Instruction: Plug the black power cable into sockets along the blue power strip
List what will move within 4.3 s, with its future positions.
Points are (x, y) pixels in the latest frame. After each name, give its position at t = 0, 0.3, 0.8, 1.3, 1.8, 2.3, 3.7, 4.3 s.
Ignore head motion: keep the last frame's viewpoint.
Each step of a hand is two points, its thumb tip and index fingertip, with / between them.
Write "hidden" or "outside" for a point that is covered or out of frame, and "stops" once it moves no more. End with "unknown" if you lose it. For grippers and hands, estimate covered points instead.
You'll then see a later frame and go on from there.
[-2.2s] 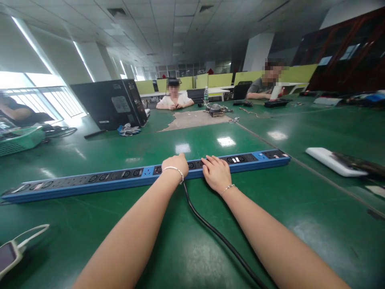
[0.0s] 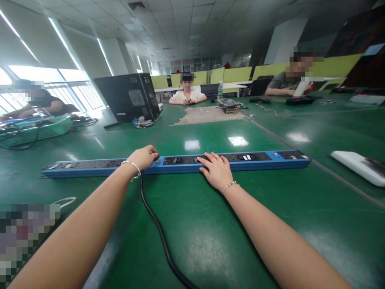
black power cable with plug: (153, 215) (155, 214) (153, 215) (155, 219) (157, 217) (156, 217) (122, 219) (122, 219)
left hand: (156, 154)/(154, 154) (159, 154)/(155, 154) (159, 156)/(155, 156) (162, 157)/(157, 156) (162, 157)/(158, 157) (160, 156)/(157, 158) (127, 156)/(124, 157) (129, 158)/(126, 159)

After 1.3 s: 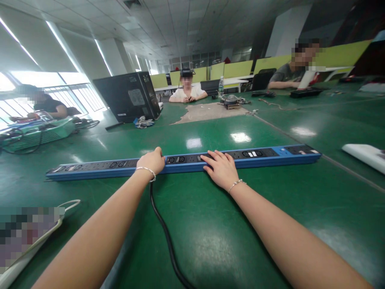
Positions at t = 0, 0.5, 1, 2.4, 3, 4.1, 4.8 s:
black power cable with plug: (161, 220) (162, 218) (161, 218) (128, 220) (127, 220) (132, 220) (129, 220)
left hand: (164, 157)/(160, 156) (164, 157)/(160, 157) (163, 156)/(159, 157) (130, 157)/(127, 158) (132, 159)/(129, 159) stops

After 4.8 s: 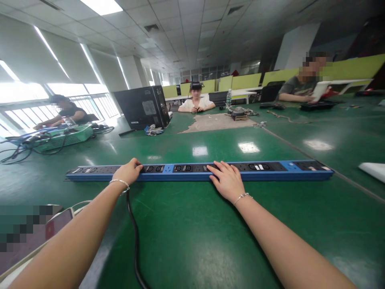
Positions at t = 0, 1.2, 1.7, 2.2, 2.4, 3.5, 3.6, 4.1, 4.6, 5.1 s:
black power cable with plug: (135, 225) (153, 221) (155, 223) (158, 224) (158, 222) (155, 210) (151, 207) (184, 215) (188, 217) (192, 217)
left hand: (142, 165)/(139, 166) (167, 163)/(165, 166) (168, 164)/(166, 165) (170, 165)/(167, 165) (170, 165)/(167, 165) (165, 151)/(162, 152) (166, 147)/(163, 148) (196, 161)/(194, 162) (200, 161)/(197, 159) (200, 164)/(198, 161)

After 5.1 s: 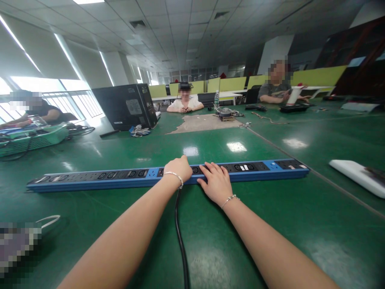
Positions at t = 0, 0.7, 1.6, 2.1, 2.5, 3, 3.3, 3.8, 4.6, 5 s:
black power cable with plug: (177, 225) (178, 213) (183, 216) (184, 214) (184, 213) (219, 216) (250, 218) (248, 219) (249, 224) (243, 222)
left hand: (186, 167)/(184, 164) (179, 180)/(175, 165) (175, 175)/(176, 167) (177, 175)/(176, 167) (178, 176)/(176, 167) (183, 179)/(175, 166) (184, 179)/(175, 166) (183, 178)/(175, 166) (183, 178)/(175, 165) (183, 176)/(178, 165)
right hand: (199, 179)/(200, 167) (201, 179)/(200, 167) (180, 168)/(181, 170) (180, 167)/(179, 167) (180, 165)/(179, 164) (217, 155)/(219, 157) (229, 160)/(231, 161) (228, 161)/(231, 161) (225, 164)/(228, 164) (226, 163)/(229, 162)

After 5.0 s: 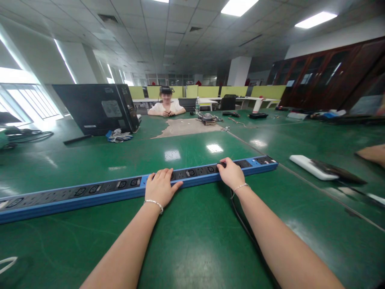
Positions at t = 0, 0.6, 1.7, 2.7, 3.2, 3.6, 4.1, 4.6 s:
black power cable with plug: (239, 218) (260, 214) (267, 217) (272, 218) (270, 218) (273, 217) (278, 216) (277, 216)
right hand: (219, 166)/(220, 164) (246, 153)/(248, 152) (248, 159)/(249, 160) (245, 161)/(247, 162) (245, 162)/(246, 161) unknown

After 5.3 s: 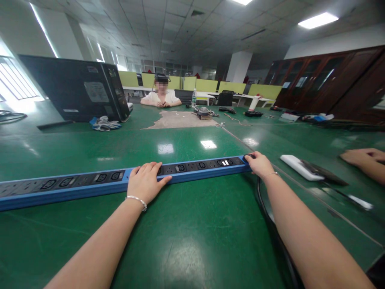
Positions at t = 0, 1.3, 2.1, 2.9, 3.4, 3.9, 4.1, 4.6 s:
black power cable with plug: (265, 213) (262, 212) (258, 207) (258, 207) (273, 207) (238, 219) (237, 218) (235, 218)
right hand: (245, 157)/(246, 157) (242, 155)/(241, 156) (239, 157)/(240, 160) (237, 157)/(241, 162) (243, 141)/(248, 149) (214, 156)/(212, 159) stops

